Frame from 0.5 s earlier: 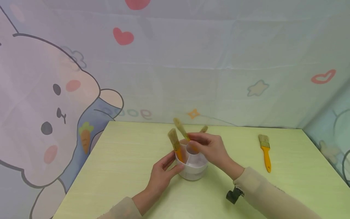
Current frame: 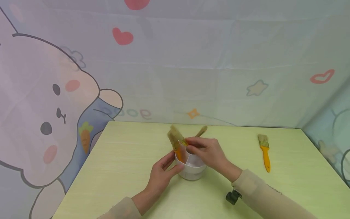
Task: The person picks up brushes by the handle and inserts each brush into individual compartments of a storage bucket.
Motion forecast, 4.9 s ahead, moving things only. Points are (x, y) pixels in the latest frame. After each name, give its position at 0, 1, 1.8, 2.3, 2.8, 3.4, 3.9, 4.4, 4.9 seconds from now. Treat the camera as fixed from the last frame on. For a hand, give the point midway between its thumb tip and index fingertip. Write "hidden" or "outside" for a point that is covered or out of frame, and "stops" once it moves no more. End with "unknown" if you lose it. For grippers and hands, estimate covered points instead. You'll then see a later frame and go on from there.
paintbrush with orange handle: (265, 150) (265, 150) (265, 150) (265, 150) (265, 150) (265, 150) (265, 150) (261, 149) (256, 148)
right hand: (184, 143) (189, 144) (214, 142) (238, 141) (253, 143) (264, 149) (262, 150) (256, 150) (253, 150)

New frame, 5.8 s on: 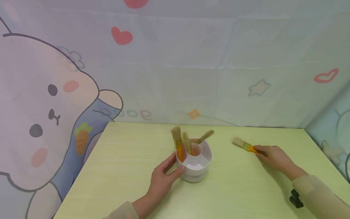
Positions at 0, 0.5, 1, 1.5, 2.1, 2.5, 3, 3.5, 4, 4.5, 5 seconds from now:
paintbrush with orange handle: (251, 148) (249, 150) (248, 150) (236, 144) (228, 150) (215, 149) (204, 142) (200, 140) (200, 146) (202, 149) (202, 155)
right hand: (249, 149) (246, 148) (245, 148) (234, 144) (227, 149) (215, 148) (203, 142) (199, 141) (200, 145) (201, 148) (202, 152)

